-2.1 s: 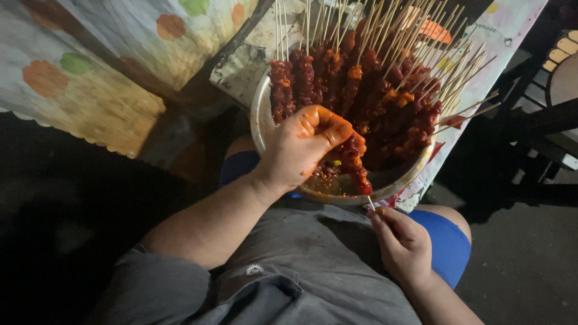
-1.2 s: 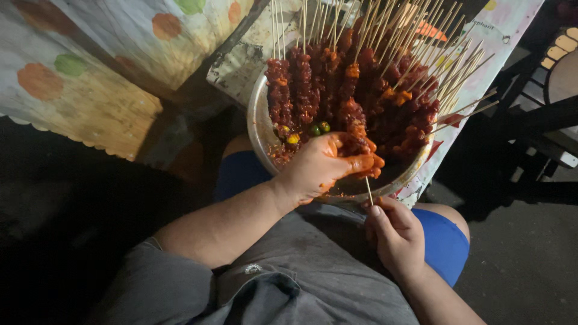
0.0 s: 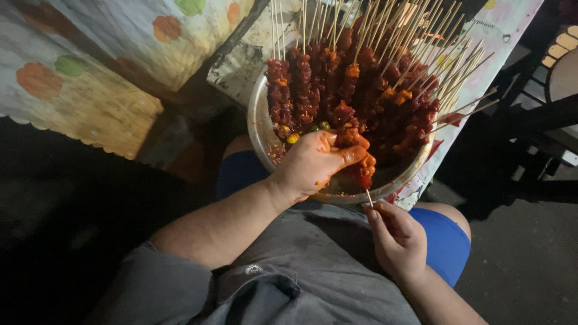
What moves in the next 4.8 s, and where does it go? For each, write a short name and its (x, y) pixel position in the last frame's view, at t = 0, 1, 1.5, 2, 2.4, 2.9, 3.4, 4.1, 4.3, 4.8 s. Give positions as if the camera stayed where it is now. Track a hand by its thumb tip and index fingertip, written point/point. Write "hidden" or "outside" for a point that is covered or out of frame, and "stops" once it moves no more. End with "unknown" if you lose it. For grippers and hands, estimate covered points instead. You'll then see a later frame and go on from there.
skewer loaded with marinated meat: (358, 155) (354, 157) (352, 159) (355, 156) (351, 161) (349, 165) (353, 162) (416, 102) (396, 118) hidden
left hand: (360, 149)/(369, 151) (340, 127)/(347, 115) (348, 136)/(351, 131) (355, 152)/(360, 135) (332, 117)/(344, 111) (339, 130)/(347, 122) (334, 125)/(335, 118) (302, 112)/(299, 98) (302, 113)/(300, 100) (310, 127)/(309, 115)
right hand: (371, 216)/(371, 204) (372, 217)/(372, 204) (370, 218)/(369, 209) (372, 216)/(370, 206) (372, 218)/(370, 207) (370, 224)/(367, 214) (377, 218)/(374, 208) (448, 174)/(452, 161) (464, 110)/(460, 109) (389, 43)/(383, 47)

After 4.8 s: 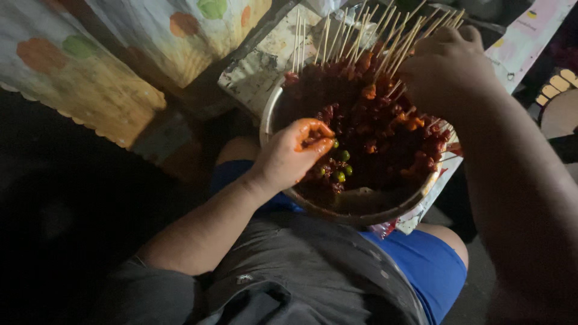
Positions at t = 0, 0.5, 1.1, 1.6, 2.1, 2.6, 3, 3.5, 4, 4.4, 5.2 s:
thin bamboo skewer: hidden hidden hidden hidden hidden hidden (410, 210) (389, 193) (389, 188) (382, 188) (387, 185)
left hand: (329, 145)/(328, 134) (338, 152)/(337, 141) (337, 151)/(338, 140) (334, 150)/(334, 140) (332, 149)/(334, 140) (340, 148)/(341, 138) (324, 128)/(323, 114) (317, 163)/(315, 156) (325, 178)/(321, 177) (319, 175)/(318, 175) (326, 171)/(326, 171)
right hand: (413, 74)/(406, 77) outside/(577, 134) (453, 126)/(461, 135) (486, 105)/(481, 109) outside (548, 248)/(527, 219) (411, 255)/(392, 237) (395, 238)/(383, 222) (400, 234)/(385, 228) (397, 236)/(384, 234) (402, 237)/(389, 233)

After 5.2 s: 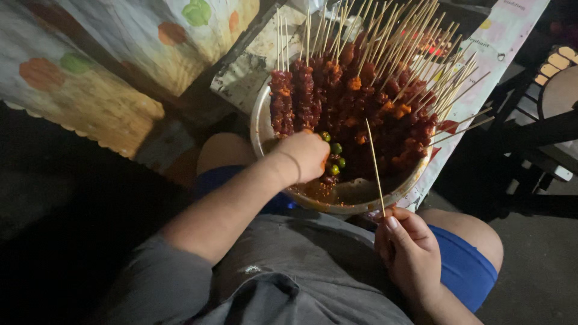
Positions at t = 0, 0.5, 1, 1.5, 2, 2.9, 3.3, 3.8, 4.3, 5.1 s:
thin bamboo skewer: (376, 171) (382, 171) (361, 176) (362, 178) (355, 176) (353, 181) (355, 179) (369, 173) stops
small red meat piece: hidden (316, 139) (335, 133) (341, 130) (335, 133) (339, 154) (357, 183) (368, 174) stops
left hand: (317, 163)/(317, 163) (325, 146)/(329, 139) (329, 137)/(336, 126) (326, 122)/(336, 115) (329, 122)/(338, 121) (341, 147)/(346, 145) (360, 181)/(362, 178) (319, 135)/(317, 125) (303, 168)/(296, 164) (320, 142)/(323, 140)
right hand: (393, 220)/(381, 218) (390, 223)/(383, 214) (375, 220)/(368, 214) (375, 223)/(370, 215) (373, 222)/(370, 212) (368, 227)/(368, 217) (369, 226)/(370, 216) (378, 220)/(374, 212) stops

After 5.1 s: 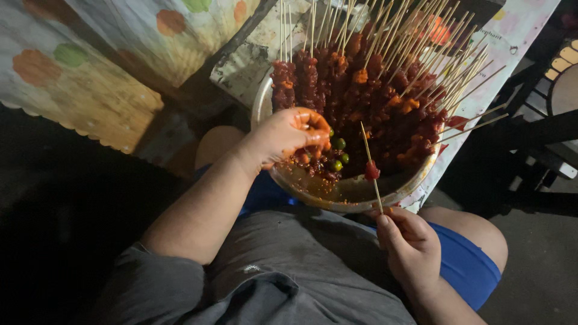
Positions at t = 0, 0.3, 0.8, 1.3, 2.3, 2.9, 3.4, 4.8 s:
thin bamboo skewer: (372, 169) (372, 169) (366, 169) (362, 172) (367, 170) (352, 175) stops
small red meat piece: (371, 171) (371, 171) (366, 171) (362, 174) (367, 171) (352, 175) stops
orange marinated fat piece: (318, 137) (316, 130) (319, 116) (330, 128) (321, 108) (327, 115) (339, 129) (323, 104)
left hand: (325, 137)/(328, 134) (324, 140)/(334, 123) (323, 118)/(334, 108) (330, 122)/(341, 103) (325, 115)/(333, 98) (323, 103)/(341, 107) (338, 121)/(356, 129) (313, 94)/(330, 98)
right hand: (383, 221)/(377, 212) (383, 222)/(376, 212) (379, 221)/(374, 212) (377, 222)/(373, 212) (380, 221)/(376, 213) (370, 223)/(367, 213) (370, 225)/(368, 215) (374, 223)/(367, 217)

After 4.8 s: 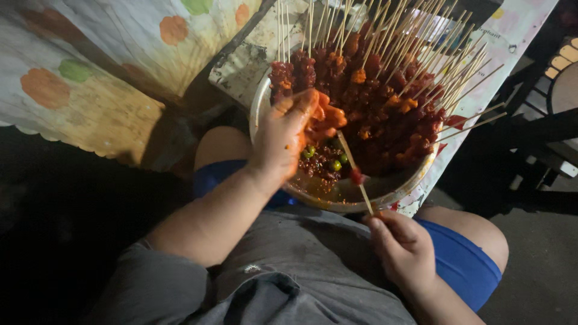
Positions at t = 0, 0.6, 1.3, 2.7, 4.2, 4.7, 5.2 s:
thin bamboo skewer: (356, 174) (381, 165) (354, 173) hidden hidden hidden hidden
small red meat piece: (357, 177) (381, 166) (354, 171) hidden hidden hidden (339, 130)
orange marinated fat piece: (321, 106) (314, 139) hidden hidden hidden hidden (318, 147)
thin bamboo skewer: hidden hidden hidden hidden hidden (381, 277) (364, 172)
left hand: (311, 96)/(328, 99) (318, 145)/(318, 138) (364, 171)/(365, 173) (336, 128)/(340, 130) (330, 127)/(339, 127) (328, 114)/(340, 116) (327, 112)/(341, 117)
right hand: (375, 223)/(368, 217) (390, 215)/(382, 208) (376, 221)/(370, 214) (457, 116)/(465, 107) (556, 38)/(549, 44) (432, 228)/(415, 216) (379, 220)/(375, 213)

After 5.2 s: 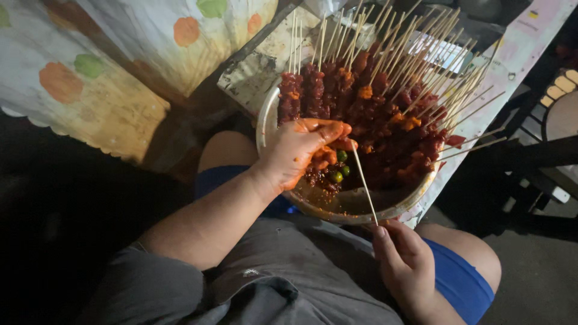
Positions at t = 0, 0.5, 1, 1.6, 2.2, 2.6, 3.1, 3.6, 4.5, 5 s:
small red meat piece: (346, 143) (342, 144) (349, 152) (366, 171) (370, 176) (355, 182) (356, 182) (356, 184) (360, 185) (361, 188)
orange marinated fat piece: (324, 157) (323, 159) (336, 170) (341, 154) (344, 139) (338, 133) (347, 144) (348, 145) (356, 146) (360, 152)
left hand: (335, 124)/(348, 130) (341, 127)/(352, 132) (350, 141)/(361, 143) (363, 166)/(373, 166) (340, 144)/(354, 135) (331, 121)/(346, 126) (342, 131)/(360, 140) (338, 131)/(357, 140) (346, 139)/(364, 149) (348, 148)/(368, 155)
right hand: (378, 232)/(373, 225) (375, 234)/(372, 224) (375, 231)/(372, 223) (374, 228)/(372, 220) (382, 225)/(377, 221) (370, 231)/(367, 223) (368, 228)/(368, 222) (368, 230)/(367, 224) (376, 229)/(371, 224) (378, 216)/(368, 216)

